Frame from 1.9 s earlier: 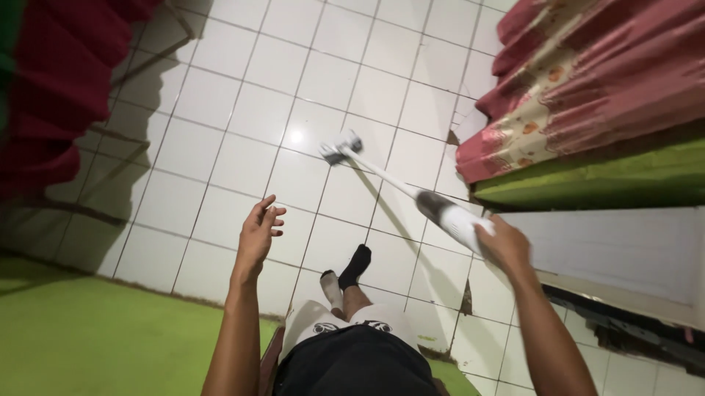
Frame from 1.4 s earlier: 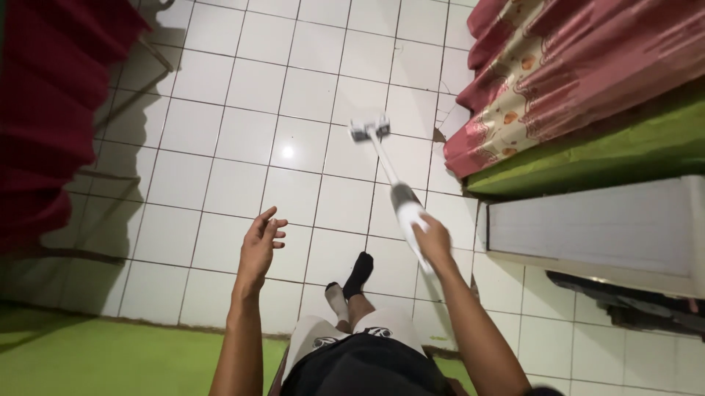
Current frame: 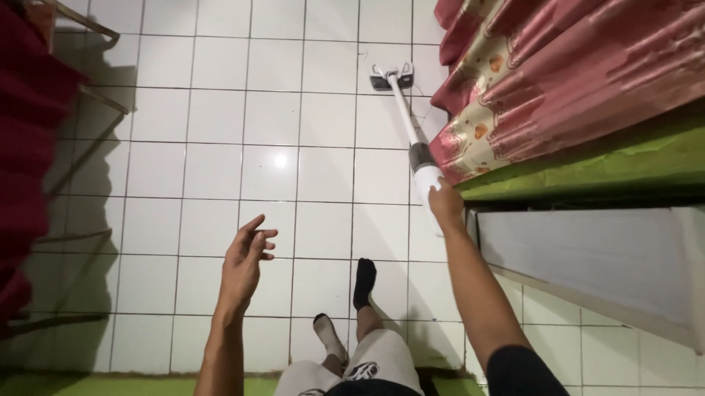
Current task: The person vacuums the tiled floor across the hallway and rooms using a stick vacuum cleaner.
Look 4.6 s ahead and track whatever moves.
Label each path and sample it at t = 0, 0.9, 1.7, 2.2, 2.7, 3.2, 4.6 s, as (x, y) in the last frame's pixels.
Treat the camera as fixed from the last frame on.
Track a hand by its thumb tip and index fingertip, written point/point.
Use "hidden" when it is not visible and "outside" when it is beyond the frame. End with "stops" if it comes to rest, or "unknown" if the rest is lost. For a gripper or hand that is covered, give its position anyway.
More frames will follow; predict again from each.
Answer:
white stick vacuum cleaner: (421, 157) (473, 188) (402, 296) (363, 325) (365, 303) (372, 347) outside
left hand: (262, 232)/(262, 217) (291, 212)/(291, 200) (249, 294)/(256, 270) (211, 356)/(218, 331) outside/(213, 381) outside outside
right hand: (431, 188)/(439, 179) (498, 217)/(508, 209) (431, 345)/(440, 322) (387, 359)/(400, 337) (384, 342)/(395, 323) (393, 387)/(402, 363) outside

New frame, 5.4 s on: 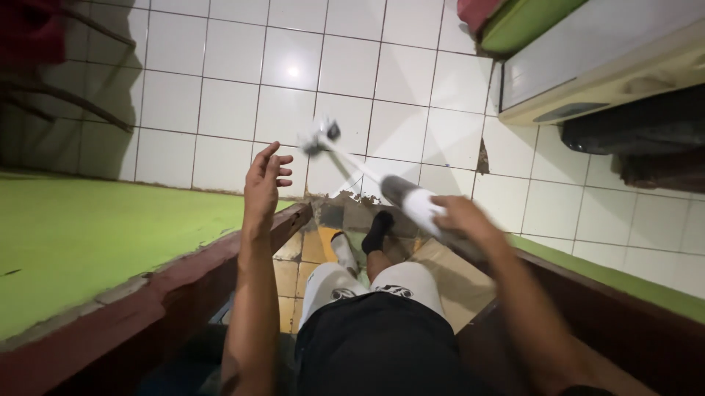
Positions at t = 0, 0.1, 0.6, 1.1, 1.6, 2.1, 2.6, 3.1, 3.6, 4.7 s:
white stick vacuum cleaner: (397, 190) (412, 204) (458, 179) (581, 177) (563, 180) (479, 181) (407, 141) (384, 150) (340, 124) (319, 97)
left hand: (275, 158)/(278, 145) (275, 162)/(279, 149) (291, 162)/(294, 150) (344, 138)/(345, 126) (427, 131)/(432, 123) (445, 218)/(447, 213) (336, 153)/(354, 130) (318, 160)/(333, 141) (272, 128)/(280, 108) (262, 102)/(256, 80)
right hand: (433, 219)/(431, 197) (463, 224)/(452, 205) (512, 190)/(502, 173) (646, 189)/(639, 163) (562, 198)/(568, 209) (465, 215)/(453, 212) (513, 226)/(491, 215) (555, 262)/(521, 236) (550, 231)/(515, 211) (514, 216)/(479, 200)

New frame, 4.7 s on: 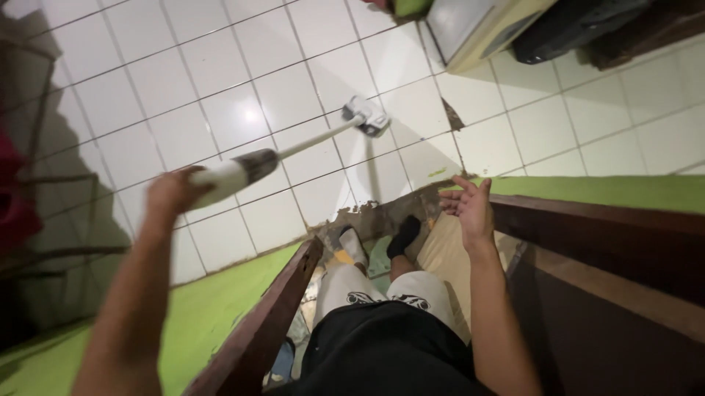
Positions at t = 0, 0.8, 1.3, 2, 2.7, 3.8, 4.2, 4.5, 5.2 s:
white stick vacuum cleaner: (257, 165) (224, 168) (219, 228) (222, 266) (226, 262) (224, 274) stops
left hand: (215, 188)/(201, 171) (196, 185)/(167, 190) (199, 257)/(180, 248) (202, 297)/(184, 306) (219, 251)/(184, 259) (273, 148)/(297, 131) (282, 155)/(304, 140) (283, 158)/(304, 142) (289, 158)/(309, 143)
right hand: (489, 181)/(452, 178) (477, 125)/(440, 136) (448, 108)/(417, 125) (416, 100)/(389, 122) (393, 113)/(367, 134) (459, 101)/(428, 100) (458, 106)/(425, 105) (459, 108)/(428, 107) (464, 110)/(431, 109)

